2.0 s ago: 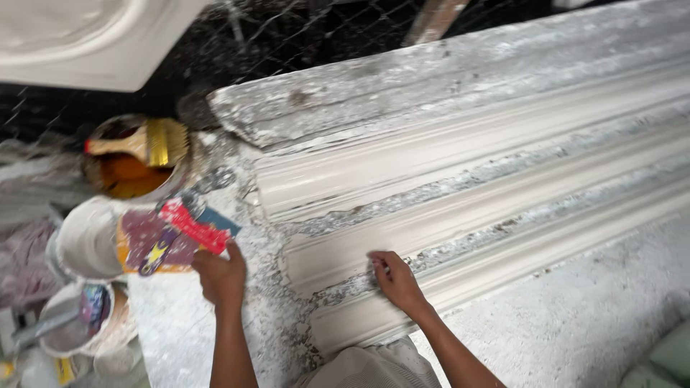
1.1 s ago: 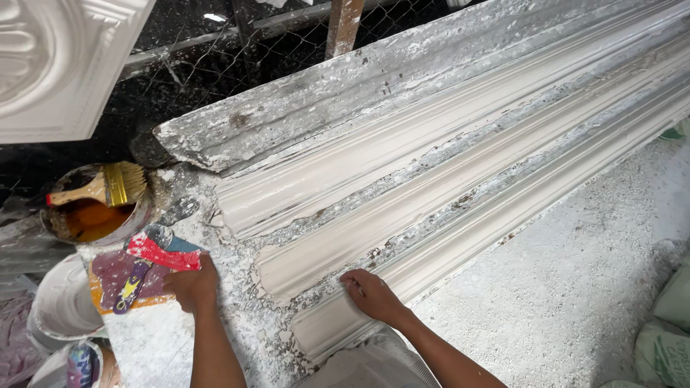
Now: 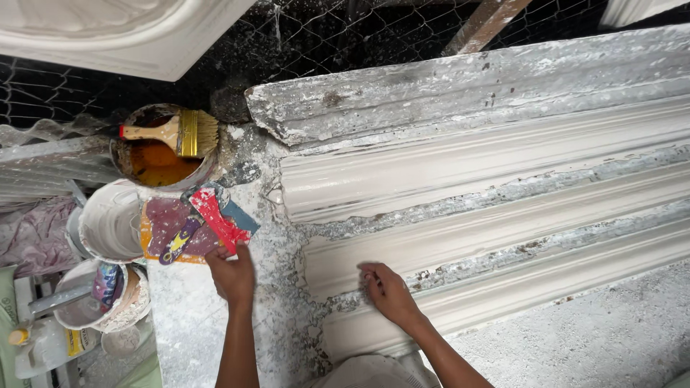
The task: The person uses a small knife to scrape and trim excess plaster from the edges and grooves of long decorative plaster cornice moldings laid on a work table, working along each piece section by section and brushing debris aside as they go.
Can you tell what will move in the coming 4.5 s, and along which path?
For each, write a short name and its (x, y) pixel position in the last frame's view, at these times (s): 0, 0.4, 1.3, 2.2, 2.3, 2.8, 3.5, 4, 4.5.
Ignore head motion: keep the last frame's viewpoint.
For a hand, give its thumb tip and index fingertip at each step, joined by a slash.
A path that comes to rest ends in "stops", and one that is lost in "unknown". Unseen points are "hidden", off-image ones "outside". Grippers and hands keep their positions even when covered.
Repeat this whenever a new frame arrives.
small knife with purple and yellow handle: (185, 234) (185, 234) (185, 234) (185, 234) (185, 234) (185, 234) (185, 234) (185, 234) (158, 250)
red plastic scraper: (220, 223) (216, 225) (221, 229) (216, 246) (220, 255) (233, 252) (238, 242) (223, 227) (223, 227)
left hand: (242, 242)/(225, 249) (248, 243)/(228, 251) (249, 249)/(209, 243) (241, 262)/(238, 257) (245, 271)/(242, 267) (257, 270)/(255, 267) (261, 265)/(259, 262) (225, 240)/(203, 238) (173, 271)/(153, 260)
right hand: (369, 277)/(362, 267) (366, 254)/(361, 247) (367, 251)/(362, 242) (374, 244)/(369, 239) (382, 237)/(379, 228) (374, 220)/(392, 200) (382, 221)/(388, 203) (358, 265)/(351, 252) (360, 274)/(359, 259)

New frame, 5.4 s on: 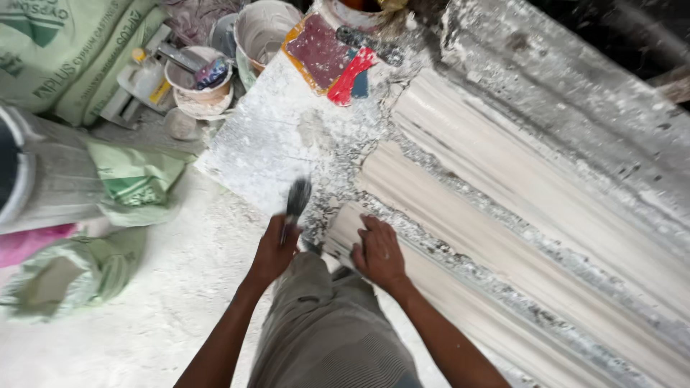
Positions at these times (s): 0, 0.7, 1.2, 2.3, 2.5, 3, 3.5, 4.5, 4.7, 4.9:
small knife with purple and yellow handle: (293, 211) (316, 242) (318, 241) (328, 233) (323, 234) (332, 221) (324, 232) (330, 222) (324, 224) (317, 224)
left hand: (297, 229)/(293, 217) (309, 263)/(313, 244) (310, 266)/(314, 247) (326, 251)/(324, 241) (327, 252)/(327, 240) (332, 236)/(332, 232) (328, 248)/(327, 239) (332, 228)/(329, 219) (329, 227)/(324, 226) (321, 228)/(317, 223)
right hand: (358, 245)/(362, 231) (322, 215)/(332, 221) (350, 212)/(363, 218) (355, 217)/(353, 208) (356, 217)/(353, 208) (357, 217)/(354, 208) (356, 219)/(354, 211) (356, 210)/(356, 207) stops

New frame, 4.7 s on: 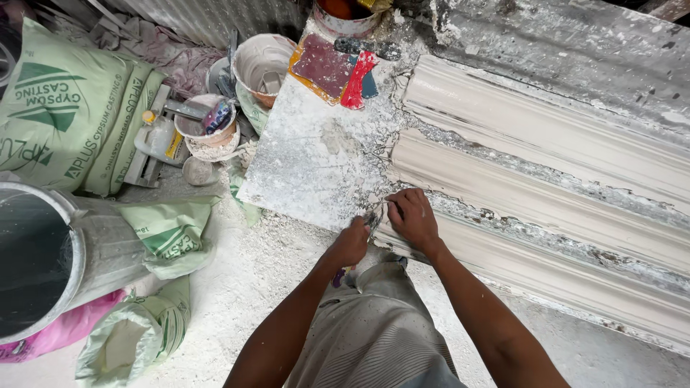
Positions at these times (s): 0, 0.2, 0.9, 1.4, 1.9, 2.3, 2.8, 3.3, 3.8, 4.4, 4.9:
small knife with purple and yellow handle: (367, 224) (360, 227) (368, 223) (373, 221) (366, 245) (361, 265) (369, 220) (373, 220) (365, 223) (376, 223) (369, 221)
left hand: (368, 228)/(362, 229) (362, 230)/(357, 227) (378, 236)/(376, 231) (373, 223)/(368, 226) (378, 233)/(376, 229) (382, 222)/(379, 212) (367, 231)/(362, 226) (378, 232)/(375, 228) (371, 216)/(368, 221) (367, 240)/(368, 228) (381, 232)/(379, 228)
right hand: (391, 205)/(389, 200) (391, 206)/(388, 201) (391, 206)/(389, 202) (391, 204)/(391, 201) (393, 206)/(392, 201) (393, 206)/(392, 202) (394, 206)/(396, 201) (393, 204)/(391, 202) (394, 204)/(395, 202) (396, 213)/(401, 215) (398, 216)/(399, 219)

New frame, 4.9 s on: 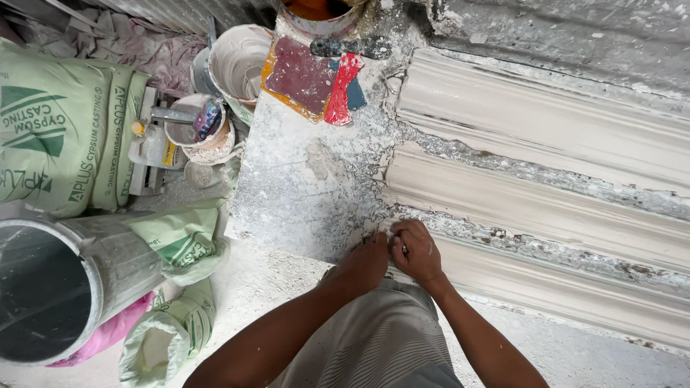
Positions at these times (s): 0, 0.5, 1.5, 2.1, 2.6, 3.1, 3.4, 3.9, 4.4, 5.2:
small knife with purple and yellow handle: (369, 236) (363, 233) (356, 245) (353, 219) (365, 209) (377, 199) (382, 197) (389, 194) (384, 179) (377, 191)
left hand: (381, 252)/(379, 246) (379, 223)/(375, 216) (354, 265)/(355, 253) (356, 240)/(352, 229) (363, 227)/(347, 209) (373, 217)/(370, 206) (376, 215)/(372, 206) (387, 213)/(384, 210) (378, 191)/(376, 190) (383, 180)/(381, 178)
right hand: (397, 238)/(398, 240) (397, 233)/(399, 233) (397, 226)/(399, 219) (417, 190)/(411, 181) (372, 173)/(380, 171) (383, 166)/(380, 169) (401, 158)/(401, 167) (409, 167)/(415, 163) (411, 163)/(414, 161) (412, 173)/(417, 178)

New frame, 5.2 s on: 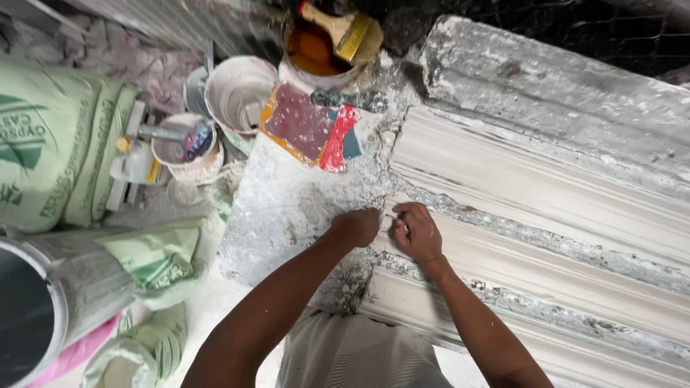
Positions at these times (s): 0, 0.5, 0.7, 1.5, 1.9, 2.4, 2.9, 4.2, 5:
small knife with purple and yellow handle: (365, 233) (360, 240) (358, 244) (353, 230) (351, 223) (350, 204) (424, 227) (418, 221) (429, 216)
left hand: (371, 222)/(369, 219) (373, 240)/(371, 231) (378, 230)/(377, 224) (385, 232)/(378, 220) (370, 211)/(368, 211) (371, 211)/(368, 204) (428, 233)/(425, 239) (400, 230)/(396, 213) (398, 217)/(397, 207)
right hand: (400, 220)/(404, 226) (400, 230)/(399, 231) (399, 230)/(399, 232) (398, 225)/(400, 229) (399, 224)/(399, 226) (397, 216)/(399, 218) (445, 261)/(439, 227) (437, 232)/(423, 211) (437, 227)/(422, 208)

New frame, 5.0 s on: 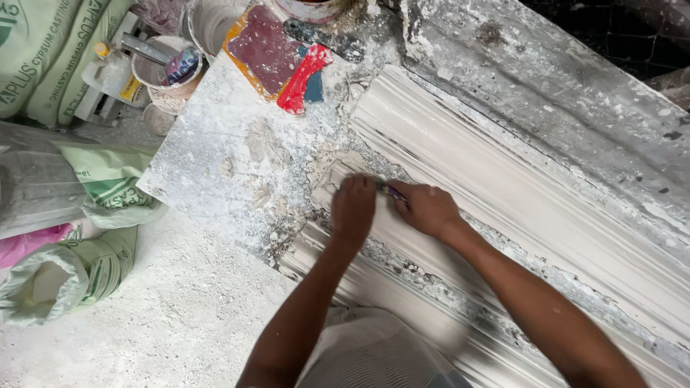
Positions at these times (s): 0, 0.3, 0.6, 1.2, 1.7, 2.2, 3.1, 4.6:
small knife with purple and yellow handle: (386, 190) (387, 187) (377, 178) (382, 203) (366, 181) (406, 206) (501, 270) (567, 311)
left hand: (357, 186)/(358, 175) (363, 182)/(362, 176) (353, 175)/(353, 168) (371, 221)/(371, 207) (338, 166)/(365, 171) (387, 191)/(403, 197) (484, 253)/(499, 257) (549, 295)/(562, 298)
right hand: (388, 200)/(380, 178) (392, 199)/(386, 177) (380, 193)/(374, 172) (402, 278)/(415, 254) (463, 304)/(486, 295) (463, 309)/(485, 297) (449, 303)/(476, 293) (572, 373)/(606, 374)

